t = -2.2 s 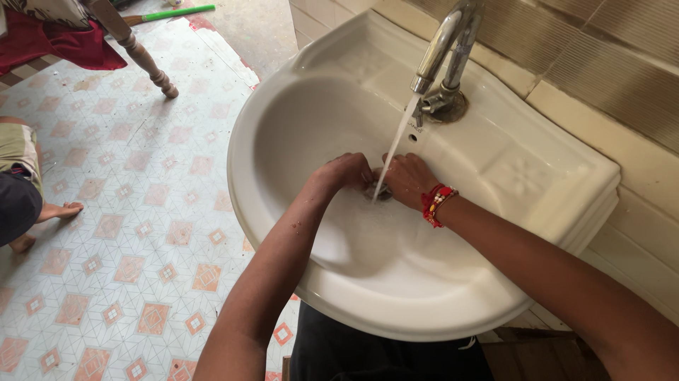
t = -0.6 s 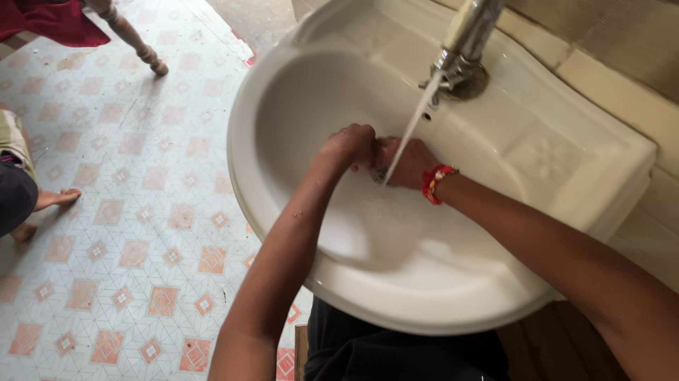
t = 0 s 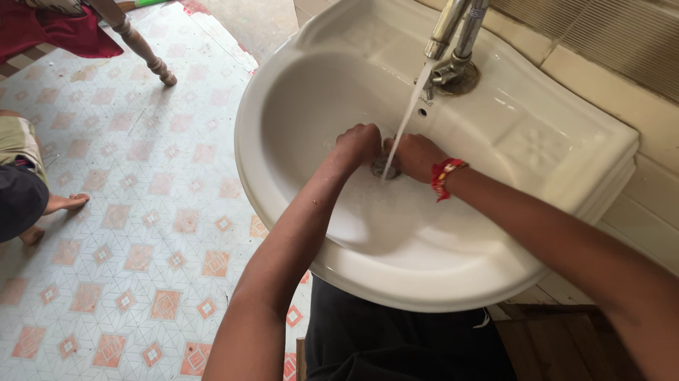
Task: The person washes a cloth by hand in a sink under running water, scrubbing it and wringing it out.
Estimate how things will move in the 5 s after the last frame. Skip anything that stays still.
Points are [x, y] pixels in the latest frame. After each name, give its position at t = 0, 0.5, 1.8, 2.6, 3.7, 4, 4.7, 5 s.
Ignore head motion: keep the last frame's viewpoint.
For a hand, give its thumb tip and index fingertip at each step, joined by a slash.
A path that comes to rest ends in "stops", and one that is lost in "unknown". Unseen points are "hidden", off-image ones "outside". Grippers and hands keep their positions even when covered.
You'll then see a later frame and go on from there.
small grey cloth: [383, 157] [382, 160] [378, 166] [382, 158] [382, 163] [375, 137] [368, 131] [368, 132]
left hand: [375, 146]/[373, 144] [367, 149]/[366, 148] [362, 183]/[377, 170] [378, 162]/[371, 155] [372, 170]/[371, 156] [366, 144]/[367, 126] [364, 143]/[353, 128] [363, 147]/[352, 128]
right hand: [392, 159]/[390, 154] [401, 162]/[391, 159] [393, 163]/[390, 155] [392, 160]/[390, 156] [395, 169]/[383, 159] [381, 139]/[383, 125] [373, 143]/[379, 159] [369, 150]/[378, 163]

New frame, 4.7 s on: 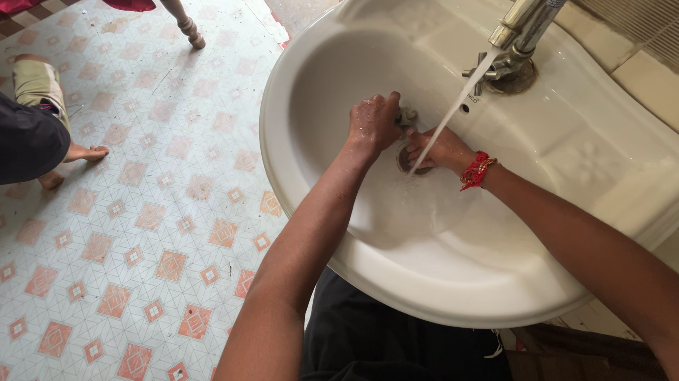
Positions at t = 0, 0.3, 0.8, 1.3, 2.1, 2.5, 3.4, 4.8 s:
small grey cloth: [405, 117] [406, 119] [406, 120] [399, 111] [385, 101] [382, 95] [385, 98] [391, 102]
left hand: [399, 131]/[390, 112] [398, 135]/[388, 113] [388, 129]/[388, 112] [380, 117]/[382, 107] [363, 99]/[368, 95] [360, 95]/[366, 93] [363, 97]/[369, 97] [371, 104]/[375, 101]
right hand: [409, 131]/[412, 150] [403, 139]/[410, 153] [412, 159]/[411, 161] [421, 163]/[425, 161] [413, 157]/[416, 162] [416, 158]/[419, 162] [412, 158]/[413, 161] [413, 125]/[406, 119]

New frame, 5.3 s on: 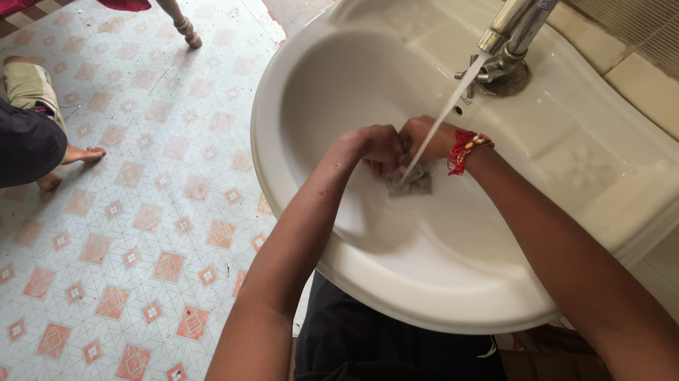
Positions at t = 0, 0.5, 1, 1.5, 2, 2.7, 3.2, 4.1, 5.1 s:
small grey cloth: [408, 179] [392, 158] [381, 153] [382, 161] [373, 161] [354, 173] [357, 167] [356, 171] [378, 158]
left hand: [392, 173]/[399, 166] [362, 109]/[371, 103] [357, 112]/[364, 109] [359, 115]/[366, 110] [358, 118]/[365, 114] [343, 96]/[346, 88] [352, 105]/[356, 102] [354, 112]/[358, 110] [363, 112]/[371, 110]
right hand: [405, 171]/[405, 155] [392, 144]/[388, 132] [385, 148]/[399, 139] [395, 169]/[391, 160] [383, 181]/[387, 158] [360, 189]/[352, 160] [366, 180]/[349, 157] [363, 180]/[352, 177] [373, 160]/[394, 159]

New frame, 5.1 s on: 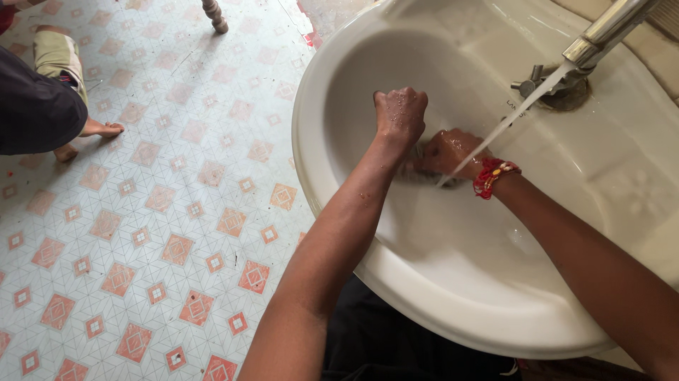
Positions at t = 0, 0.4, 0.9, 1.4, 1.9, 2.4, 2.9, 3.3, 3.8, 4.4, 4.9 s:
small grey cloth: [418, 167] [420, 196] [434, 182] [441, 201] [442, 199] [435, 190] [396, 218] [399, 179] [404, 162] [419, 187] [401, 164]
right hand: [414, 169]/[435, 170] [419, 201]/[423, 199] [421, 170]/[448, 178] [416, 187]/[442, 188] [414, 182]/[428, 179] [436, 193]/[459, 185] [405, 230]/[412, 230] [403, 204]/[414, 182] [397, 175]/[410, 160] [409, 197]/[405, 181] [396, 188]/[387, 162]

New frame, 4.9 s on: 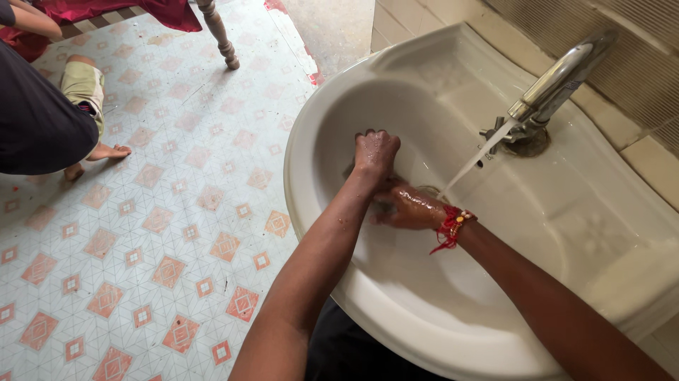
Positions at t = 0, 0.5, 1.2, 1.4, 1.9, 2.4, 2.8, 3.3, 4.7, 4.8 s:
small grey cloth: [380, 201] [350, 163] [397, 175] [392, 183] [386, 197] [402, 165] [405, 162] [428, 149] [410, 146] [412, 152]
left hand: [383, 163]/[386, 155] [385, 152]/[394, 140] [385, 147]/[390, 141] [383, 150]/[390, 143] [384, 150]/[388, 147] [380, 160]/[385, 149] [396, 168]/[393, 154] [430, 139]/[421, 144] [407, 125]/[400, 129] [408, 124]/[405, 128]
right hand: [375, 222]/[368, 199] [387, 206]/[384, 192] [386, 221]/[385, 194] [392, 198]/[388, 187] [392, 204]/[375, 197] [425, 177]/[416, 163] [425, 170]/[423, 162] [432, 145]/[434, 143] [406, 160]/[420, 145] [408, 165]/[409, 155]

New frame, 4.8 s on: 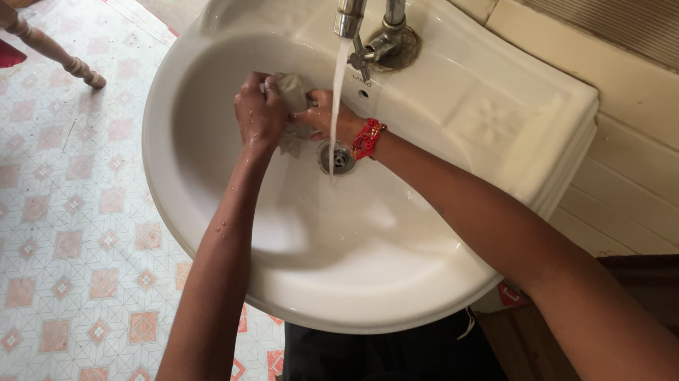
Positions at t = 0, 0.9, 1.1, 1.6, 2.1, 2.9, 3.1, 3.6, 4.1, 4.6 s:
small grey cloth: [292, 104] [348, 161] [343, 165] [343, 171] [344, 173] [339, 182] [339, 185] [322, 162] [286, 75] [295, 171]
left hand: [269, 75]/[271, 79] [310, 151]/[306, 148] [298, 160]/[297, 161] [314, 149]/[314, 158] [322, 161]/[313, 156] [317, 177]/[309, 183] [314, 179]/[308, 183] [303, 148]/[301, 146] [255, 91]/[251, 79] [273, 101]/[271, 107]
right hand: [291, 119]/[297, 106] [339, 180]/[316, 159] [339, 187]/[330, 169] [329, 172]/[339, 157] [326, 166]/[338, 160] [342, 185]/[345, 165] [339, 182]/[330, 163] [318, 147]/[324, 140] [300, 84]/[300, 75] [312, 176]/[291, 165]

